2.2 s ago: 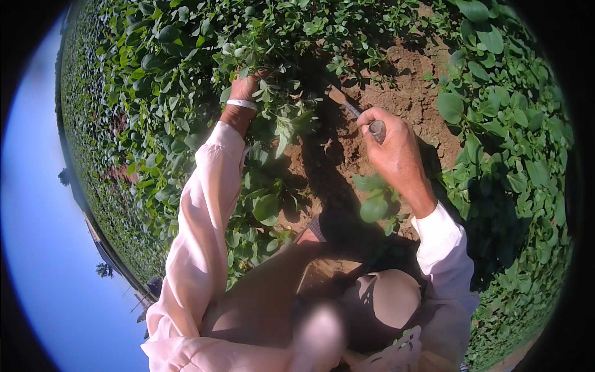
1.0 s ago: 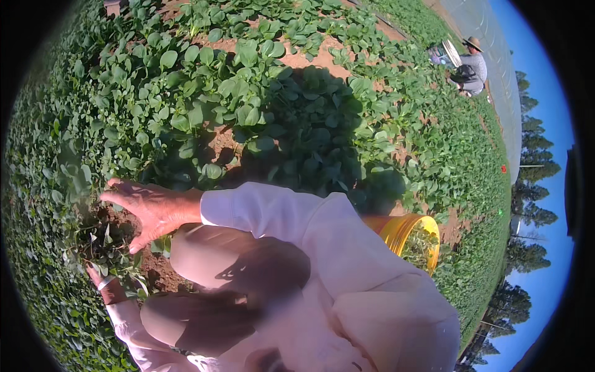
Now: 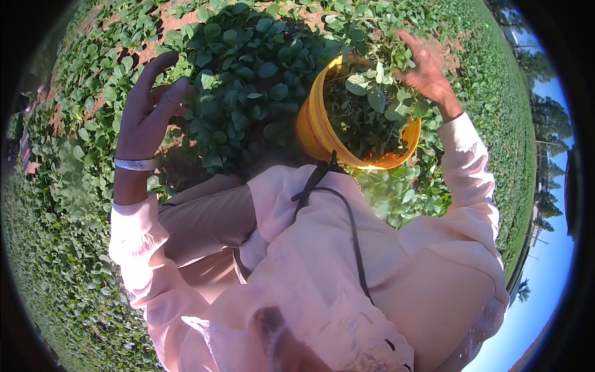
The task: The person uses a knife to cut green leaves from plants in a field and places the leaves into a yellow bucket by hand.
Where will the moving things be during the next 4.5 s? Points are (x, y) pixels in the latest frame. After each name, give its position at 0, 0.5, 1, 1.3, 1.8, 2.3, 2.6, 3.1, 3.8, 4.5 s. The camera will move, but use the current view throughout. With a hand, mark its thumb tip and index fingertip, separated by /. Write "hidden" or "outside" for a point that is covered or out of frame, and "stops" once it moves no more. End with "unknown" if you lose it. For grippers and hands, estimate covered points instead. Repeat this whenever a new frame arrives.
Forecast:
small weeding knife with angled handle: hidden hidden (159, 263) (165, 254) (177, 259) (100, 212) (97, 154) (179, 110) (240, 108) (252, 112)
large bunch of leafy greens: (378, 67) (361, 95) (359, 107) stops
left hand: (177, 83)/(174, 55) (89, 251)/(87, 242) (170, 286)/(171, 284) (174, 256)/(173, 257) (169, 246)/(173, 248) (98, 208)/(98, 206) (105, 151)/(110, 146) (90, 233)/(92, 227) (118, 231)/(114, 225) (93, 280)/(68, 262)
right hand: (394, 69)/(390, 29) (354, 103)/(351, 89) (336, 32)/(329, 24) (234, 93)/(217, 84) (231, 114)/(213, 107) (129, 175)/(115, 164) (101, 151)/(110, 154) (183, 109)/(185, 108) (245, 110)/(243, 108) (253, 114)/(251, 109)

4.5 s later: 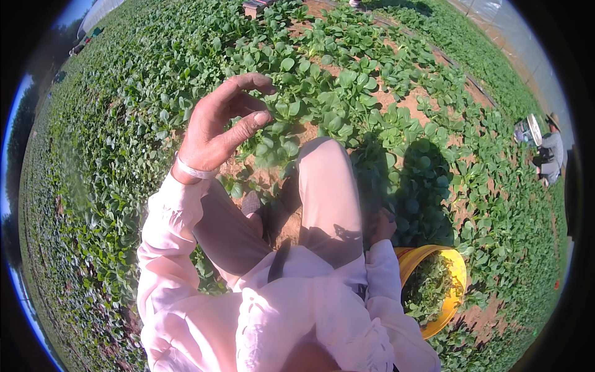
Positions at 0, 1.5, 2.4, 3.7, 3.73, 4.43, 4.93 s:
small weeding knife with angled handle: (379, 209) hidden hidden hidden hidden (377, 207) (384, 169)
left hand: (266, 116)/(267, 82) (256, 120)/(258, 103) (300, 150)/(298, 141) (298, 168)/(302, 156) (300, 169)/(304, 156) (298, 173)/(309, 166) (318, 142)/(324, 140)
right hand: (380, 211)/(382, 208) (389, 210)/(390, 207) (374, 182)/(374, 179) (379, 220)/(383, 216) (379, 220)/(383, 216) (376, 217)/(378, 214) (383, 174)/(384, 173)

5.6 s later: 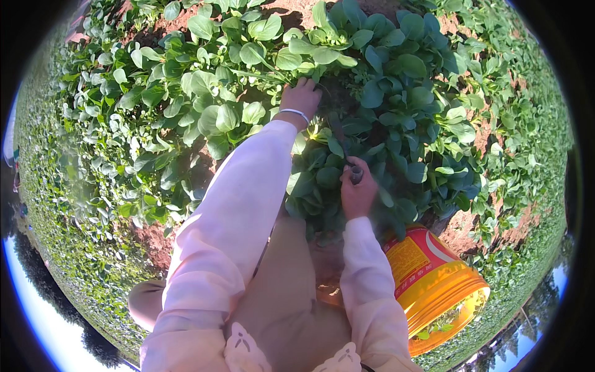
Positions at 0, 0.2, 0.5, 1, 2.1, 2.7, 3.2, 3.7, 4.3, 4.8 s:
small weeding knife with angled handle: (346, 156) (342, 156) (346, 144) (331, 125) (315, 138) (315, 137) (312, 128) (320, 114) (317, 99) (325, 116)
small bunch of thin green stems: hidden hidden hidden (308, 90) (291, 92) (298, 91) (279, 77) (290, 73) (297, 66) (281, 80)
left hand: (313, 108)/(317, 93) (311, 102)/(307, 94) (311, 116)/(305, 96) (307, 107)/(305, 94) (292, 100)/(281, 91) (292, 99)/(285, 74) (279, 84)/(269, 77) (276, 91)/(277, 88) (312, 80)/(306, 73) (291, 98)/(283, 82)
right hand: (348, 169)/(351, 162) (342, 164)/(346, 156) (342, 152)/(347, 142) (324, 131)/(327, 123) (313, 142)/(316, 132) (310, 141)/(313, 132) (307, 135)/(310, 125) (310, 119)/(314, 112) (318, 107)/(321, 97) (328, 127)/(331, 121)

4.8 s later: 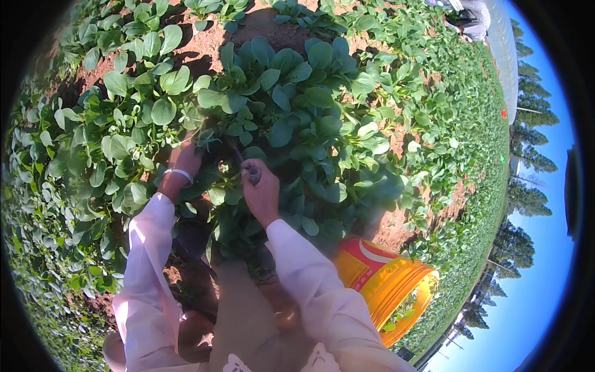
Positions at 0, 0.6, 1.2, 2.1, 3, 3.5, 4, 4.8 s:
small weeding knife with angled handle: (243, 162) (240, 191) (228, 185) (228, 189) (264, 214) (269, 221) (274, 235) (283, 229)
small bunch of thin green stems: (198, 128) (227, 161) (165, 126) (180, 125) (244, 160) (247, 162) (252, 178) (258, 161)
left hand: (209, 147)/(200, 129) (203, 158)/(205, 144) (169, 137)/(171, 129) (184, 144)/(182, 140) (226, 164)/(234, 148) (240, 170)/(246, 156) (248, 177)/(252, 174) (250, 171)/(253, 160)
right hand: (247, 172)/(249, 166) (240, 198)/(240, 192) (239, 197)/(239, 193) (236, 203)/(235, 198) (271, 227)/(272, 223) (273, 233)/(274, 228) (274, 236)/(275, 231) (288, 242)/(289, 238)

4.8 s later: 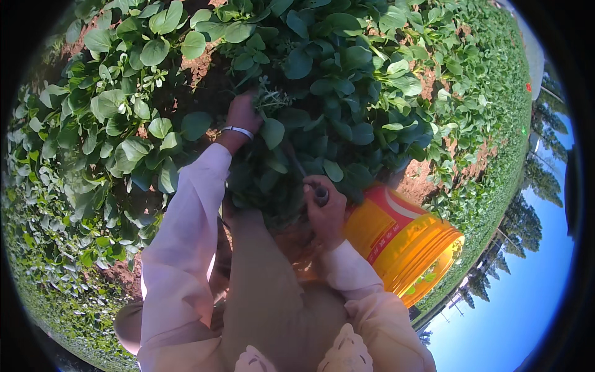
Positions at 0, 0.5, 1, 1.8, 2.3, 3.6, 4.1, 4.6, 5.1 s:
small weeding knife with angled handle: (302, 172) (304, 197) (333, 205) (316, 180) (302, 161) (240, 151) (238, 143) (241, 146) (217, 122)
small bunch of thin green stems: (271, 98) (248, 109) (224, 106) (428, 252) (428, 252) hidden hidden hidden hidden
left hand: (261, 108)/(263, 95) (256, 127)/(261, 116) (240, 116)/(240, 108) (458, 269)/(471, 239) (217, 143)/(222, 131) (207, 134)/(200, 127) (205, 125)/(194, 126) (204, 119)/(197, 118) (170, 72)/(167, 66)
right hand: (308, 187)/(310, 182) (307, 199)/(309, 193) (328, 202)/(329, 198) (309, 181)/(314, 170) (311, 184)/(312, 178) (256, 170)/(254, 162) (253, 161)/(250, 154) (257, 164)/(255, 157) (223, 131)/(221, 126)

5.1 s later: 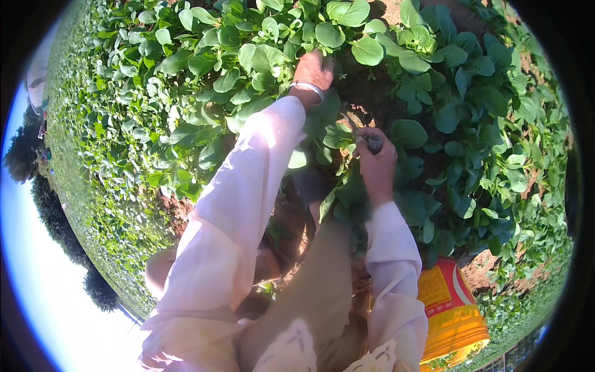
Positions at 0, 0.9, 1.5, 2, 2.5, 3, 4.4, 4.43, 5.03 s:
small weeding knife with angled handle: (359, 132) (339, 84) (361, 65) (349, 76) (345, 63) (337, 61) (330, 93) (328, 96) (327, 80)
small handful of green sprigs: hidden hidden (306, 34) (325, 48) (336, 30) (274, 32) (288, 54) (290, 57) (283, 43)
left hand: (329, 62)/(326, 54) (297, 48)/(292, 45) (300, 28)/(296, 22) (319, 53)/(324, 42) (338, 34)/(328, 27) (279, 20)/(288, 21) (289, 56)/(283, 50) (289, 56)/(284, 51) (283, 45)/(288, 35)
right hand: (361, 144)/(361, 138) (330, 87)/(331, 82) (368, 82)/(367, 79) (353, 92)/(354, 88) (343, 71)/(345, 68) (340, 77)/(340, 75) (337, 116)/(338, 107) (336, 120)/(337, 109) (329, 94)/(330, 87)

